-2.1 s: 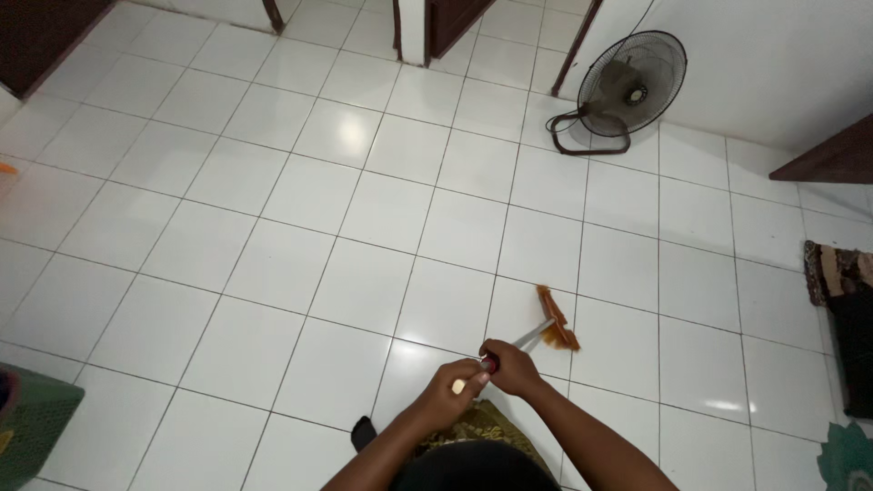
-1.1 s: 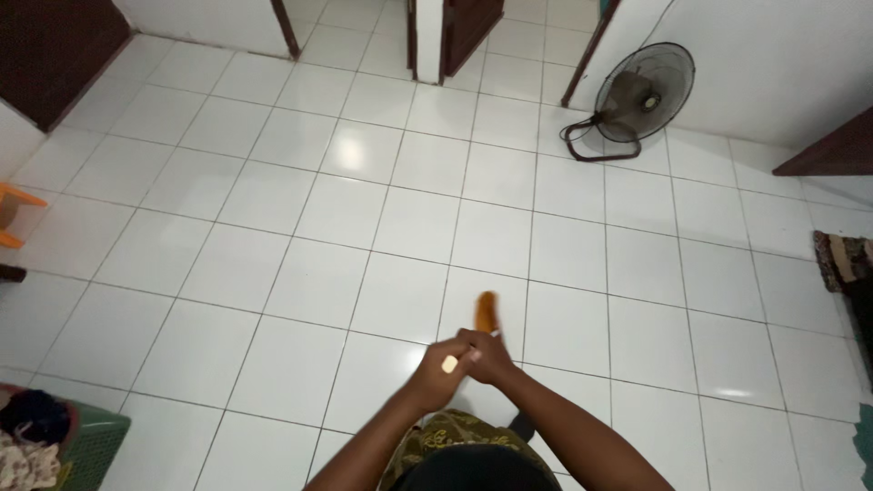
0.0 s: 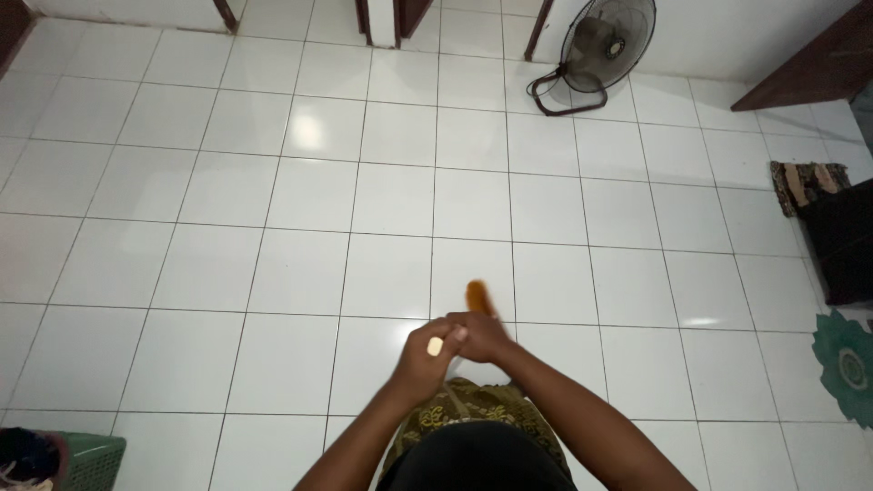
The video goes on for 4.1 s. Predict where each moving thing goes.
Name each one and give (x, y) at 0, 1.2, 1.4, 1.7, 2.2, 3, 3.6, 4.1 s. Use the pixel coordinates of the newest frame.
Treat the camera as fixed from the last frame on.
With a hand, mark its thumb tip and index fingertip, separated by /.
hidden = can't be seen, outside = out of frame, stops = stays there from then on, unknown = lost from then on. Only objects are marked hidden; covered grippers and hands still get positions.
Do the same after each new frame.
orange-bristled broom: (477, 314) (442, 312) (436, 314) (434, 318) (446, 310) (485, 309) (531, 332) (638, 319)
left hand: (461, 331)/(465, 346) (484, 338)/(459, 356) (464, 335)/(452, 351) (464, 345)/(445, 367) (502, 342)/(484, 355) (482, 371)/(461, 386) (528, 382)/(529, 379) (680, 428)/(651, 405)
right hand: (438, 340)/(443, 336) (433, 350)/(438, 342) (423, 351)/(425, 343) (423, 353)/(428, 347) (447, 342)/(456, 343) (446, 356)/(454, 343) (494, 369)/(504, 364) (582, 357)/(585, 342)

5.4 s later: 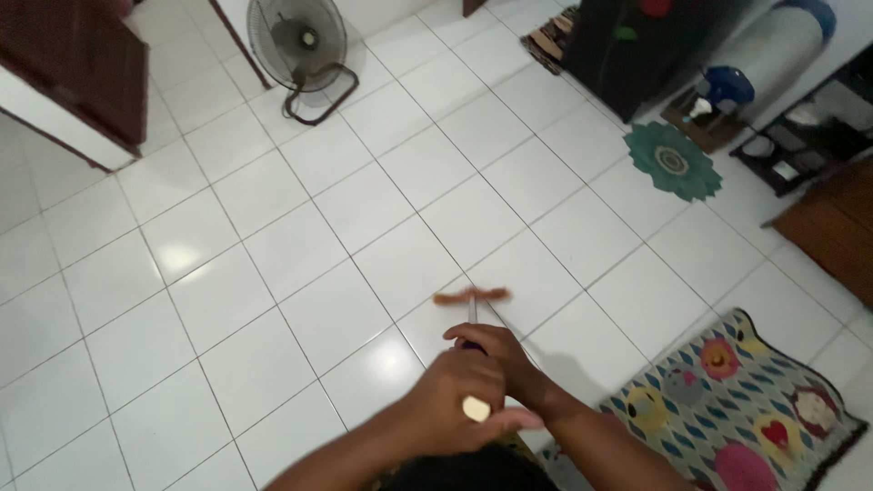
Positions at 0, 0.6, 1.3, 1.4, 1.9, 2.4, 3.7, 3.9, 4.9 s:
orange-bristled broom: (472, 319) (486, 253) (529, 247) (548, 258) (630, 151) (758, 188) (706, 125) (693, 100) (818, 53)
left hand: (531, 427)/(482, 421) (529, 346)/(505, 344) (588, 216)/(550, 227) (606, 224)/(572, 236) (709, 251)/(680, 253) (870, 149)/(826, 167) (815, 147)/(779, 153) (789, 168)/(764, 169) outside
right hand: (453, 355)/(453, 341) (474, 296)/(473, 291) (503, 256)/(509, 258) (515, 257)/(521, 264) (600, 217)/(611, 198) (692, 208)/(695, 203) (666, 181)/(675, 175) (667, 155)/(678, 148) (771, 104)/(769, 100)

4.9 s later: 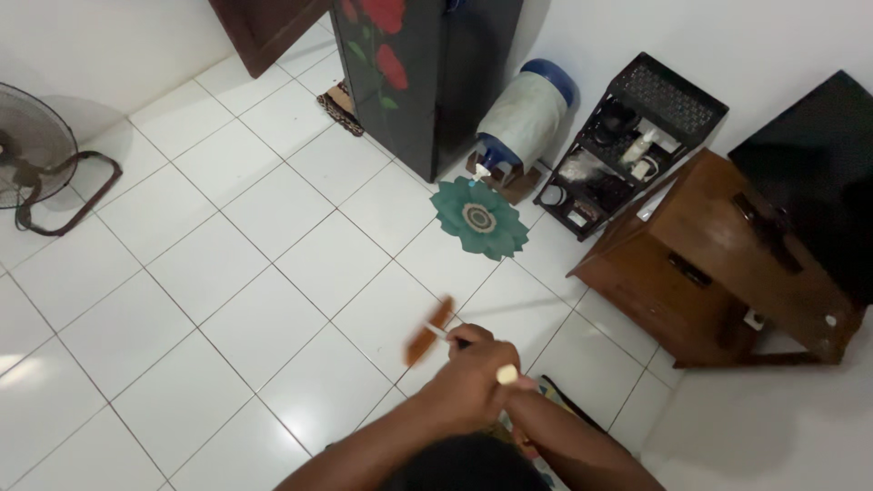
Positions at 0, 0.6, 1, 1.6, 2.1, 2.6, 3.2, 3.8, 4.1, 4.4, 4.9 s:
orange-bristled broom: (443, 336) (460, 261) (469, 254) (465, 181) (500, 171) (465, 116) (488, 142) (428, 107) (469, 116) (463, 140) (419, 128)
left hand: (526, 385)/(507, 382) (506, 278)/(491, 280) (493, 232)/(481, 245) (495, 175)/(486, 186) (519, 128)/(518, 140) (555, 112)/(547, 120) (511, 105)/(511, 111) (513, 122)/(508, 134) (517, 53)/(501, 76) (510, 100)/(504, 120) (505, 137)/(499, 153)
right hand: (446, 347)/(444, 342) (443, 283)/(435, 274) (438, 268)/(439, 264) (443, 209)/(438, 196) (482, 197)/(482, 191) (465, 152)/(467, 147) (467, 182)/(464, 178) (436, 153)/(430, 141) (456, 163)/(448, 156) (458, 173)/(457, 160) (436, 179)/(426, 169)

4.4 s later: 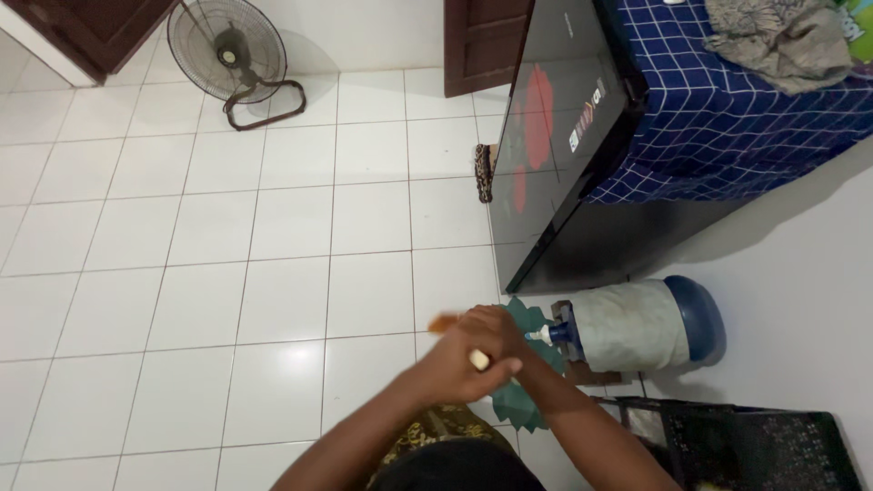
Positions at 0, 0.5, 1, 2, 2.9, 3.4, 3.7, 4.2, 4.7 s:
orange-bristled broom: (464, 341) (458, 280) (446, 378) (337, 391) (437, 236) (471, 230) (465, 205) (390, 202) (354, 228)
left hand: (514, 366)/(491, 378) (500, 381)/(480, 389) (481, 383)/(467, 397) (336, 397)/(310, 413) (456, 305)/(435, 317) (499, 196)/(478, 221) (494, 260)/(478, 269) (446, 241)/(417, 252) (362, 278)/(348, 285)
right hand: (455, 353)/(466, 340) (456, 325)/(454, 308) (435, 375)/(438, 370) (333, 392)/(336, 385) (430, 269)/(429, 266) (450, 251)/(450, 251) (455, 250)/(456, 239) (390, 250)/(378, 235) (361, 273)/(359, 268)

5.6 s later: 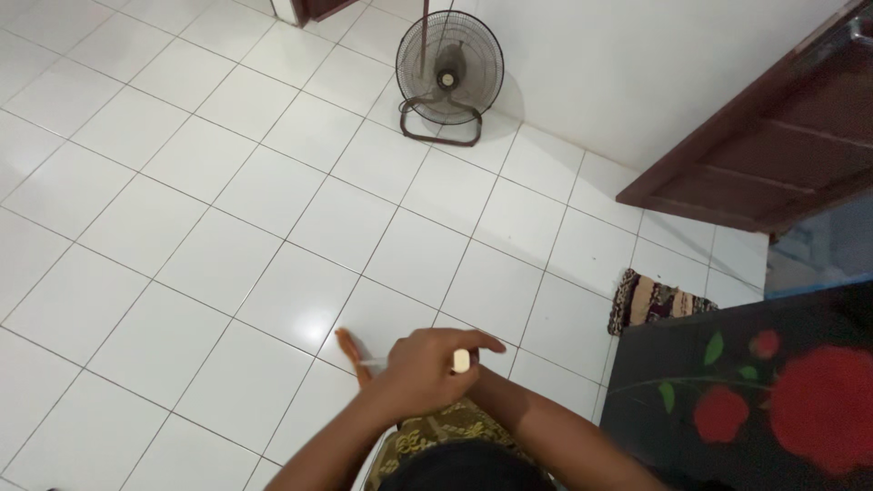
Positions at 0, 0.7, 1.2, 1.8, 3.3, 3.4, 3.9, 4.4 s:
orange-bristled broom: (382, 363) (491, 277) (473, 221) (355, 206) (455, 120) (445, 118) (468, 121) (509, 75)
left hand: (464, 369)/(493, 352) (469, 309)/(485, 305) (420, 219)/(428, 204) (399, 210)/(398, 203) (493, 145)/(497, 133) (481, 137)/(487, 126) (500, 148)/(499, 141) (522, 110)/(527, 104)
right hand: (408, 357)/(402, 348) (459, 304)/(462, 305) (422, 241)/(422, 228) (415, 163)/(413, 170) (519, 81)/(521, 99) (513, 84)/(512, 94) (517, 108)/(511, 118) (522, 44)/(519, 53)

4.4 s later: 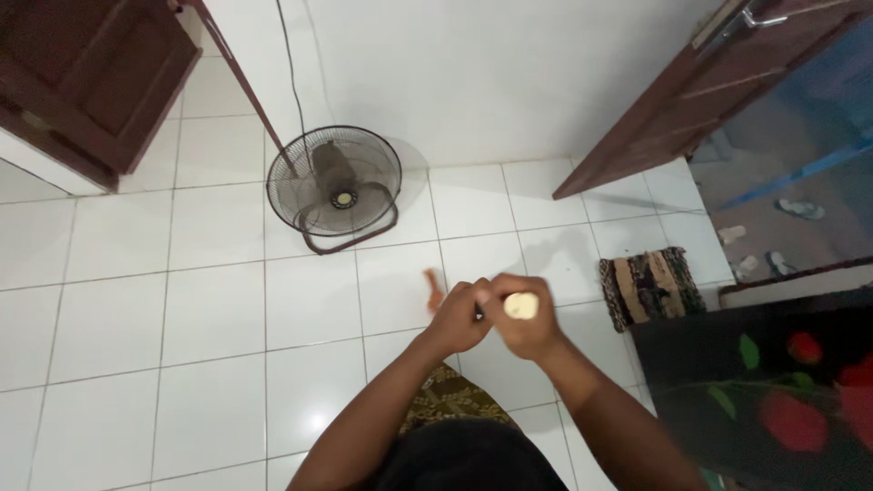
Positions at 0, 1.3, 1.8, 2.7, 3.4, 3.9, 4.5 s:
orange-bristled broom: (467, 303) (412, 275) (545, 271) (602, 226) (518, 171) (531, 109) (593, 118)
left hand: (493, 315)/(492, 301) (472, 302)/(469, 291) (546, 306)/(541, 300) (602, 271)/(595, 259) (539, 205)/(535, 197) (557, 139)/(559, 135) (618, 152)/(621, 146)
right hand: (481, 294)/(483, 306) (497, 275)/(505, 301) (496, 313)/(516, 322) (579, 263)/(599, 273) (551, 176)/(554, 188) (590, 101)/(589, 111) (611, 116)/(614, 122)

